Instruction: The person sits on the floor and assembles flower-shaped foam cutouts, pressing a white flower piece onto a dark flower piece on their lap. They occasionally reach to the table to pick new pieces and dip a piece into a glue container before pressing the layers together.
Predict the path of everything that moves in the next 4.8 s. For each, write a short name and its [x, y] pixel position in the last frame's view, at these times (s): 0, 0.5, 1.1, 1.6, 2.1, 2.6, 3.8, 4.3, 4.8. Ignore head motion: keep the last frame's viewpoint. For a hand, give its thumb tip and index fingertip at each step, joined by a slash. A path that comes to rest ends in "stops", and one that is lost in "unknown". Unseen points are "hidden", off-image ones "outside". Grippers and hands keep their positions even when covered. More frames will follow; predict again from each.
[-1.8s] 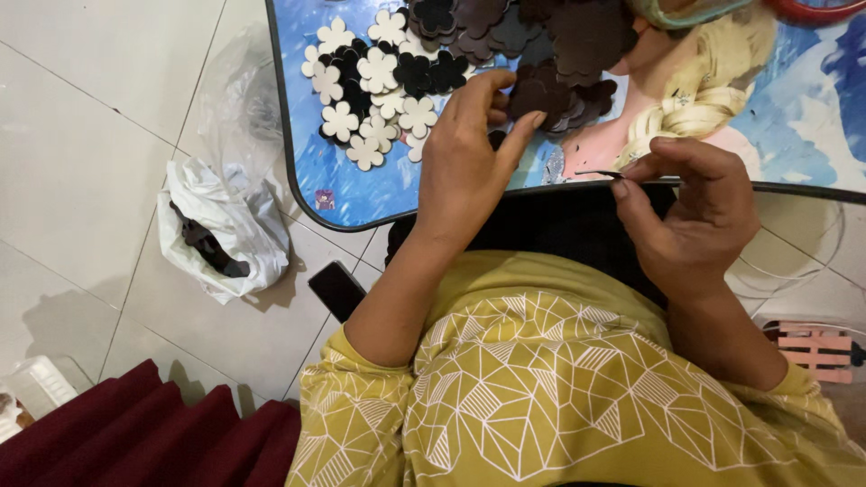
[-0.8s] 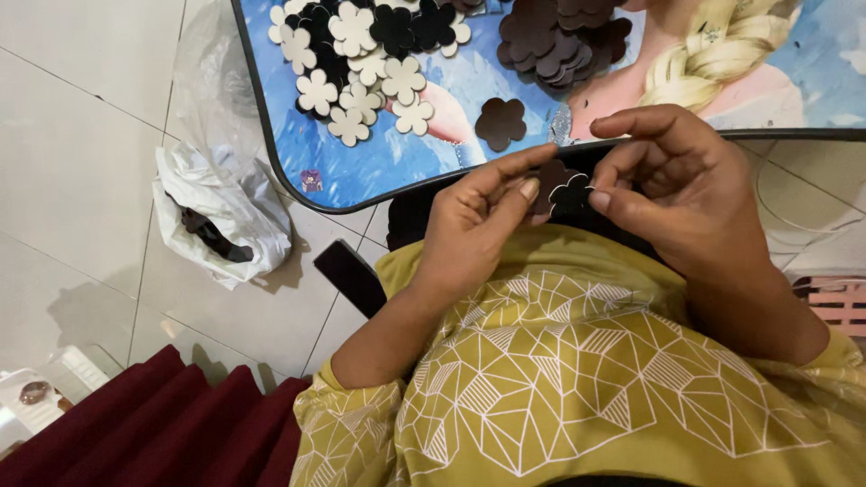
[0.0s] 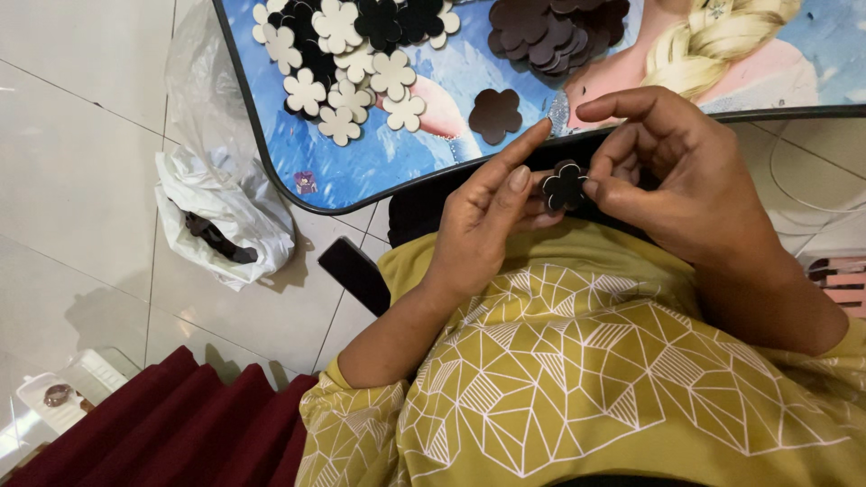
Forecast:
left hand: [521, 175]/[540, 128] [554, 204]/[538, 124] [544, 191]/[528, 123] [543, 188]/[527, 123] [546, 191]/[530, 123] [540, 192]/[524, 127] [546, 202]/[528, 126] [550, 189]/[532, 122] [547, 189]/[527, 122]
right hand: [597, 186]/[590, 116] [587, 187]/[581, 115] [596, 181]/[595, 107] [583, 189]/[582, 112] [580, 183]/[584, 109] [587, 179]/[591, 103] [587, 175]/[597, 99] [591, 172]/[609, 104] [590, 175]/[605, 104]

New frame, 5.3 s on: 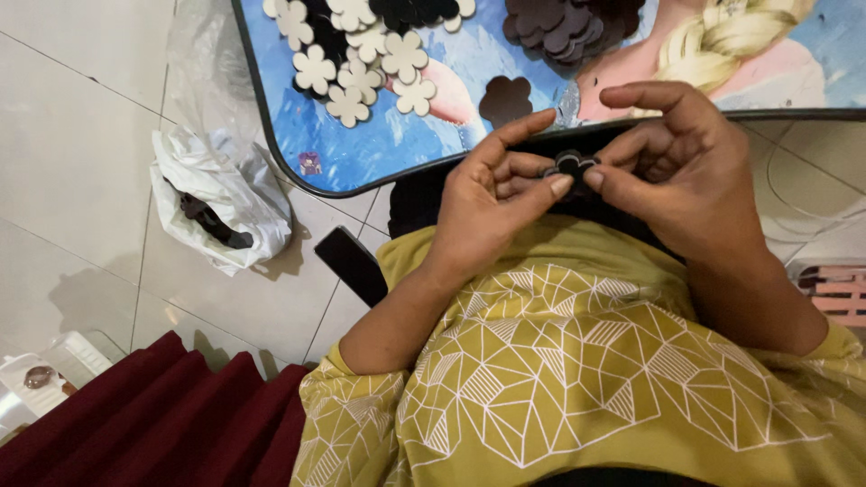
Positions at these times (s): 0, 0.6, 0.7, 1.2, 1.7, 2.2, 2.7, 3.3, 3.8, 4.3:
black-and-white flower cutout: [570, 173] [578, 170] [580, 162] outside hidden hidden hidden hidden hidden hidden
brown flower cutout: [568, 166] [576, 167] [578, 159] outside hidden hidden hidden hidden hidden hidden
left hand: [562, 190]/[547, 118] [571, 178]/[567, 109] [575, 169]/[571, 98] outside [481, 27]/outside [515, 41]/outside [519, 40]/outside [405, 34]/outside [502, 79]/[484, 29] [525, 27]/[505, 1]
right hand: [597, 177]/[615, 96] [584, 192]/[620, 82] [587, 187]/[633, 72] [653, 93]/outside [704, 25]/outside outside outside [669, 10]/outside outside/[762, 89] [663, 183]/[635, 135]

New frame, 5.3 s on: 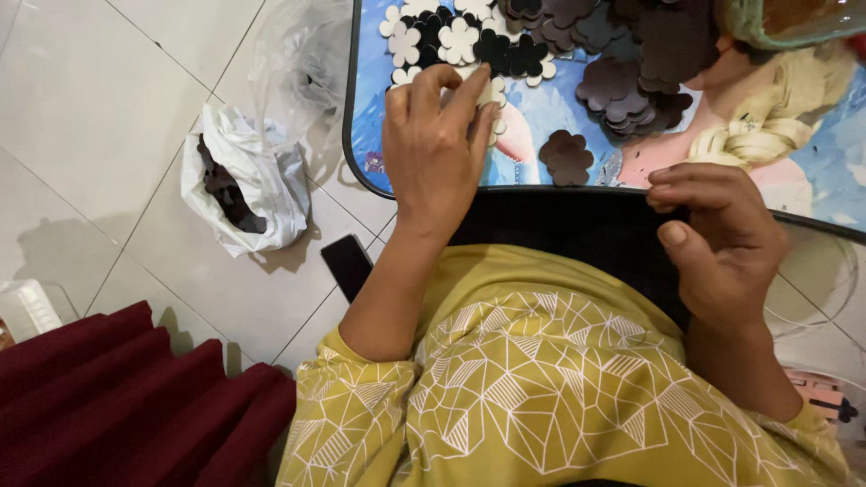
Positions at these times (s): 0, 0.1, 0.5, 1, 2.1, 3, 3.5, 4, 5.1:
black-and-white flower cutout: [470, 81] [475, 80] [502, 99] [594, 201] [587, 207] [598, 223] [619, 205] [619, 231] [601, 236]
brown flower cutout: [566, 153] [566, 153] [566, 153] [566, 153] [566, 153] [566, 153] [565, 168] [584, 225] [596, 233]
left hand: [492, 109]/[485, 67] [496, 106]/[485, 63] [504, 124]/[499, 106] [573, 209]/[579, 153] [570, 204]/[568, 142] [557, 196]/[554, 167] [558, 179]/[558, 163] [570, 214]/[591, 196] [577, 226]/[598, 194]
right hand: [666, 221]/[666, 190] [661, 222]/[664, 192] [644, 229]/[645, 198] [628, 230]/[605, 206] [603, 233]/[588, 210] [616, 226]/[660, 181] [644, 210]/[685, 173] [643, 233]/[673, 188] [622, 240]/[637, 182]

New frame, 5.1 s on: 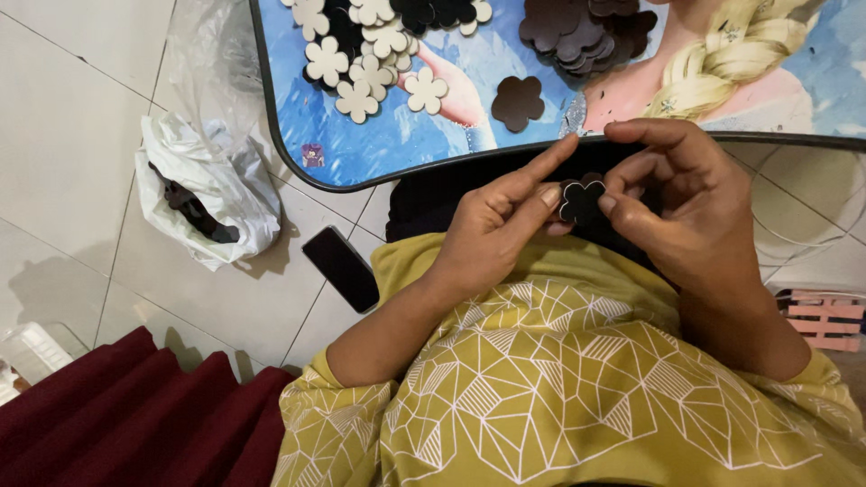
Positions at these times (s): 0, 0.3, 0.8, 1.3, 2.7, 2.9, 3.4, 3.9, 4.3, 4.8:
black-and-white flower cutout: [583, 202] [583, 200] [580, 199] [575, 197] [561, 188] [563, 189] [564, 185] [576, 180] stops
brown flower cutout: [578, 198] [577, 198] [577, 197] [573, 193] [559, 184] [560, 185] [561, 182] [573, 176] stops
left hand: [555, 194]/[574, 151] [553, 195]/[570, 147] [536, 182]/[539, 123] [564, 203]/[526, 114] [559, 191]/[515, 103] [560, 196]/[516, 106] [562, 191]/[518, 103] [538, 171]/[515, 104] [559, 188]/[533, 108] [562, 192]/[540, 116]
right hand: [607, 203]/[617, 131] [607, 201]/[617, 128] [602, 201]/[613, 129] [593, 198]/[610, 127] [598, 200]/[611, 126] [599, 197]/[613, 123] [602, 193]/[614, 121] [604, 180]/[625, 111] [604, 184]/[617, 112] [607, 188]/[618, 114]

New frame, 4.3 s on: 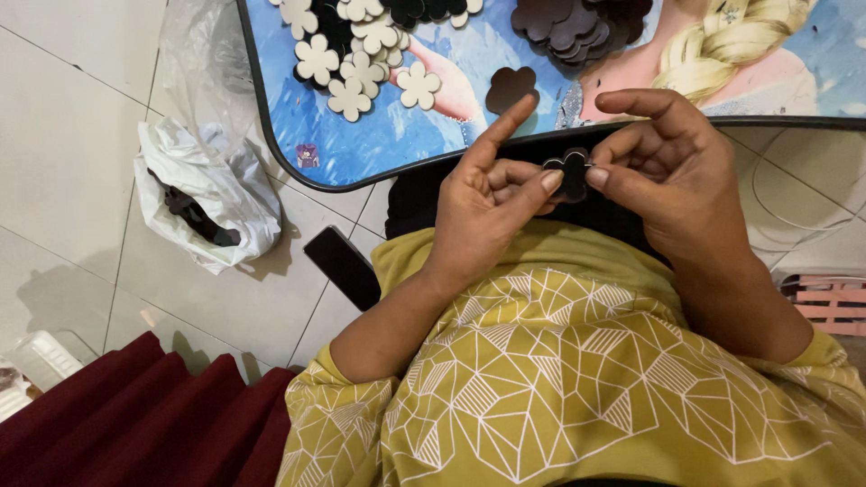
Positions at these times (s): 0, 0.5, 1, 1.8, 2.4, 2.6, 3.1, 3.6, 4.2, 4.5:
black-and-white flower cutout: [567, 176] [571, 178] [575, 176] [520, 51] [589, 127] [597, 127] [589, 164] outside [708, 117] [664, 129]
brown flower cutout: [566, 172] [569, 175] [573, 173] [521, 44] [587, 122] [591, 125] [556, 142] [653, 130] [752, 36] [752, 36]
left hand: [551, 181]/[524, 101] [556, 185]/[532, 109] [561, 197]/[531, 111] [508, 83]/outside [578, 152]/[566, 78] [580, 141]/[576, 78] [534, 126]/[533, 70] [657, 113]/[665, 59] [540, 26]/outside [531, 25]/[515, 2]
right hand: [598, 177]/[609, 103] [600, 180]/[611, 104] [603, 176]/[619, 101] [620, 151]/[677, 92] [610, 126]/[666, 70] [608, 134]/[655, 97] [610, 169]/[625, 153] outside [737, 132]/[864, 70] [693, 139]/[804, 69]

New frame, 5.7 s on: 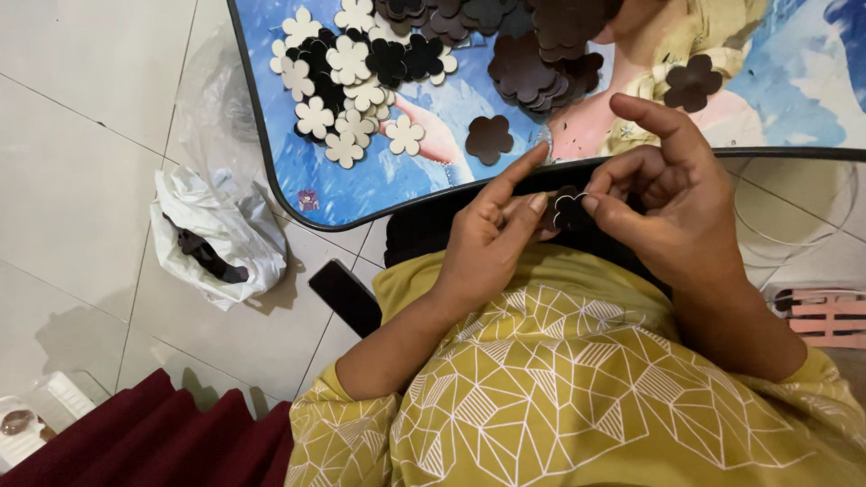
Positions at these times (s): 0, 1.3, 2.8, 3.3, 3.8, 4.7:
black-and-white flower cutout: [572, 211] [562, 218] [559, 208] [558, 206] [557, 207] [587, 184]
brown flower cutout: [563, 206] [558, 213] [558, 204] [556, 202] [556, 203] [585, 180]
left hand: [541, 201]/[542, 148] [541, 200]/[543, 147] [548, 213]/[526, 142] [553, 215]/[523, 137] [553, 215]/[525, 140] [569, 234]/[534, 138]
right hand: [591, 205]/[620, 105] [574, 210]/[596, 116] [591, 215]/[622, 117] [580, 217]/[606, 122] [580, 215]/[606, 121] [610, 184]/[647, 111]

